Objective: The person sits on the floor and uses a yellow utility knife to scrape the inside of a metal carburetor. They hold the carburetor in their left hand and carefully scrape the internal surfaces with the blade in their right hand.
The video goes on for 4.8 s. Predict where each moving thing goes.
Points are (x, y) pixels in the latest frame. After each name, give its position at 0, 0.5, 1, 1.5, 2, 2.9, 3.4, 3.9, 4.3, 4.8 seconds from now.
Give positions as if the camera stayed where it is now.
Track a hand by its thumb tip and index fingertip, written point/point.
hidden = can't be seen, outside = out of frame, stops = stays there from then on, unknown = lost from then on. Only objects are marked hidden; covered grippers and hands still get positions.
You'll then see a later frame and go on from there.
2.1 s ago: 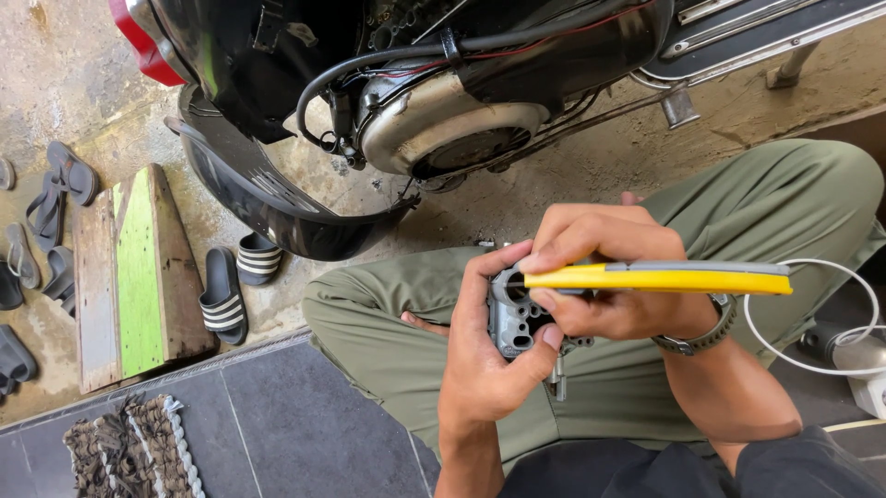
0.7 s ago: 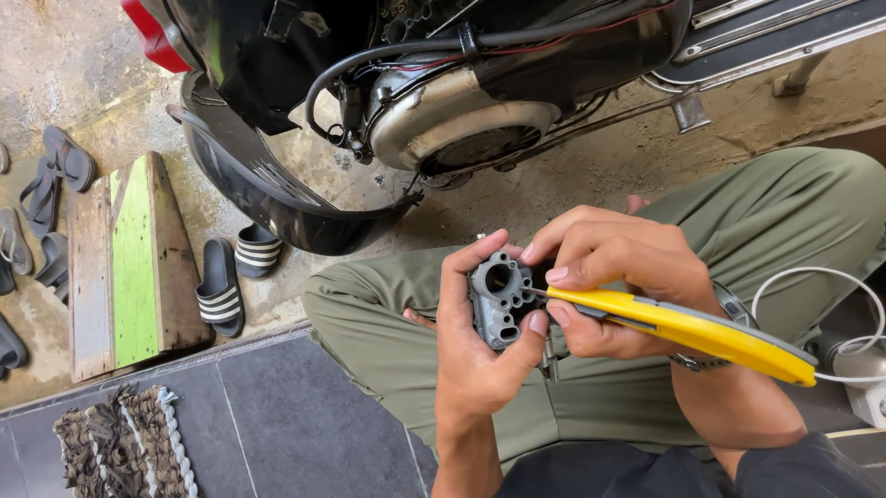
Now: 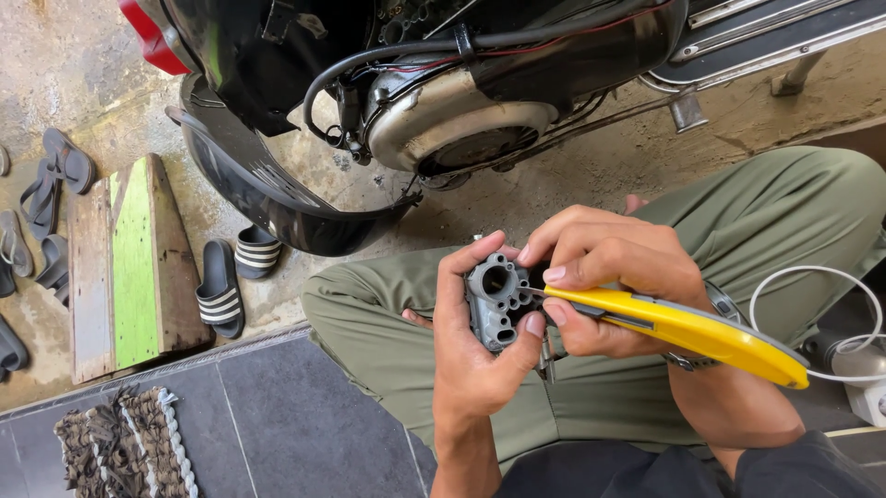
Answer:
yellow utility knife: (673, 325) (668, 329) (667, 327) (658, 322) (659, 319) (658, 321) (662, 319) (661, 315) stops
right hand: (550, 300)/(566, 287) (548, 308)/(559, 290) (546, 304)/(557, 286) (537, 325)/(536, 306) (537, 324)/(536, 305) (538, 327)/(536, 308) (538, 322)/(536, 302) (537, 321)/(535, 296) stops

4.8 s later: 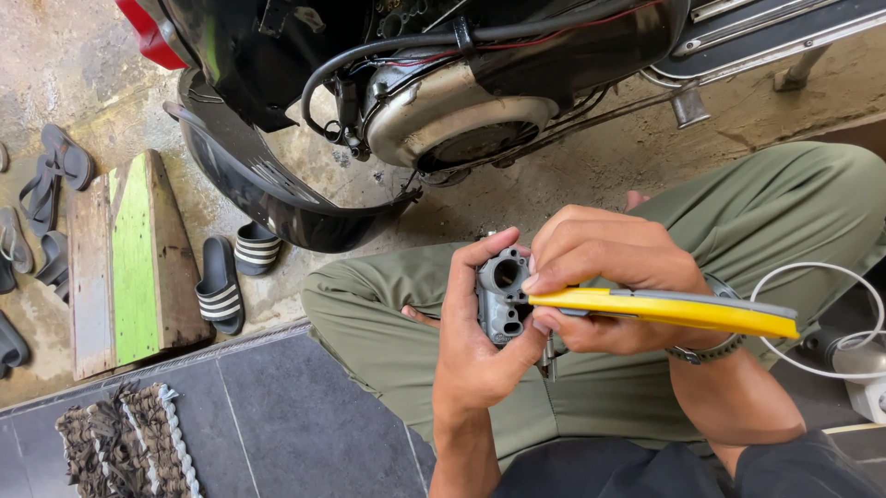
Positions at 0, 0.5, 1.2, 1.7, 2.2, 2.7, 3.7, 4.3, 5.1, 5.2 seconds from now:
yellow utility knife: (660, 306) (663, 307) (668, 301) (668, 304) (672, 307) (677, 310) (675, 309) (664, 310) (644, 318) (643, 320)
left hand: (547, 313)/(511, 237) (547, 315)/(513, 239) (544, 312)/(513, 237) (541, 314)/(510, 238) (542, 315)/(510, 238) (541, 315)/(513, 239) (540, 315)/(510, 238) (537, 315)/(509, 242) (529, 318)/(503, 245) (529, 318)/(503, 245)
right hand: (537, 316)/(532, 287) (538, 315)/(536, 289) (545, 295)/(546, 276) (544, 302)/(541, 282) (546, 305)/(545, 289) (553, 308)/(549, 293) (553, 309)/(546, 292) (543, 309)/(541, 293) (532, 315)/(528, 298) (531, 315)/(532, 298)

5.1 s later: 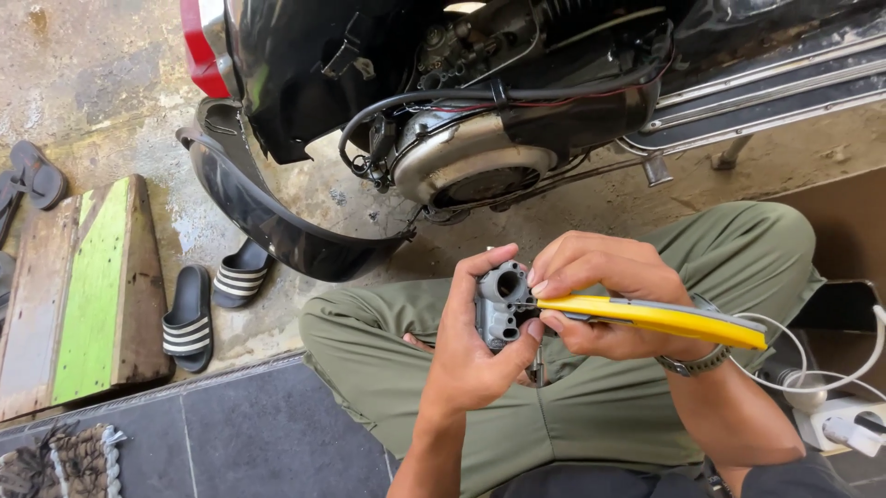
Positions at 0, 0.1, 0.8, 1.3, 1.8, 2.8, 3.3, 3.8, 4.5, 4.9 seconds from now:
yellow utility knife: (649, 315) (649, 317) (635, 327) (630, 330) (630, 328) (630, 328) (635, 328) (648, 317) (665, 325) (668, 331)
left hand: (538, 321)/(514, 254) (538, 321)/(514, 254) (527, 330)/(506, 262) (525, 333)/(504, 264) (527, 332)/(506, 265) (531, 333)/(509, 269) (536, 333)/(514, 269) (531, 327)/(500, 263) (515, 341)/(482, 275) (452, 326)/(481, 263)
right hand: (547, 314)/(543, 298) (546, 314)/(546, 299) (537, 327)/(537, 312) (534, 329)/(534, 310) (535, 324)/(536, 306) (539, 324)/(539, 307) (542, 328)/(545, 310) (561, 299)/(567, 283) (580, 303)/(583, 287) (584, 308)/(604, 291)

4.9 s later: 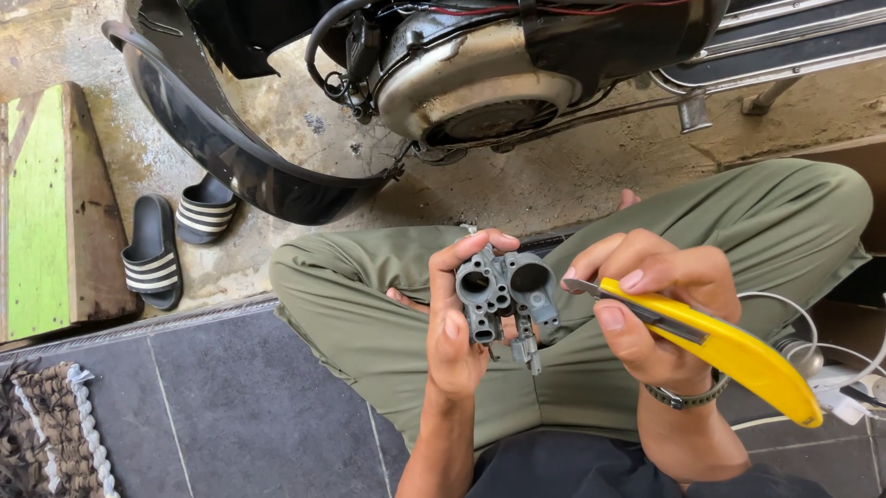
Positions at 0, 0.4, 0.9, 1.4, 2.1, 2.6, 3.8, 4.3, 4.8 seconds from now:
grey metal carburetor: (504, 296) (495, 287) (495, 279) (494, 276) (482, 278) (481, 278) (477, 282) stops
yellow utility knife: (707, 336) (661, 340) (598, 390) (562, 383) (567, 387) (584, 388) (581, 388) (574, 384) (584, 386)
left hand: (453, 317)/(485, 240) (447, 284)/(474, 232) (450, 292)/(471, 234) (453, 306)/(461, 246) (437, 302)/(447, 247) (435, 306)/(444, 248) (433, 309)/(442, 253) stops
right hand: (606, 301)/(634, 285) (579, 328)/(593, 292) (516, 343)/(534, 316) (496, 332)/(523, 313) (485, 354)/(508, 313) (495, 356)/(514, 314) (484, 364)/(508, 313) (482, 358)/(503, 311) (489, 362)/(508, 317)

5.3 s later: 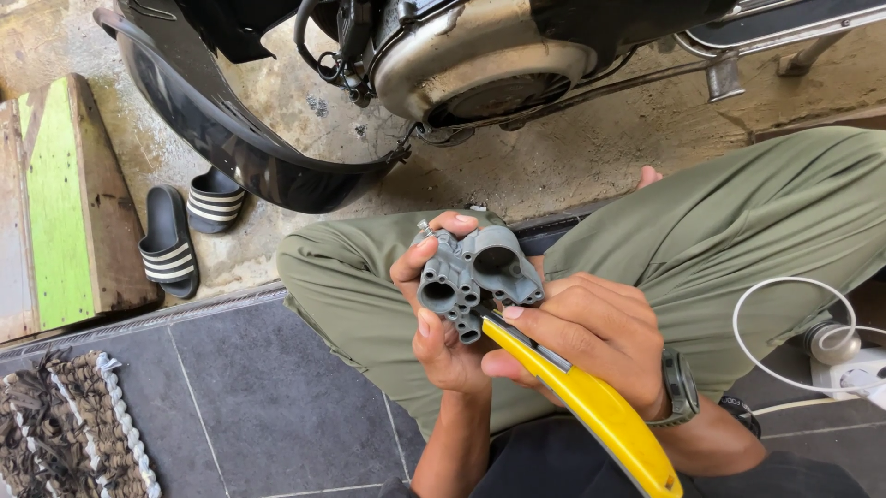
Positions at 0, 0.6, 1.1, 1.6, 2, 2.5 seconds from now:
yellow utility knife: (586, 391) (571, 380) (573, 370) (578, 367) (596, 371) (588, 364)
left hand: (426, 313)/(433, 254) (440, 314)/(438, 253) (439, 313)/(434, 253) (442, 316)/(432, 255) (437, 314)/(432, 253) (445, 310)/(438, 247)
right hand: (485, 362)/(509, 313) (484, 338)/(511, 303) (484, 340)/(511, 299) (489, 341)/(512, 300) (495, 354)/(516, 306) (497, 346)/(520, 299)

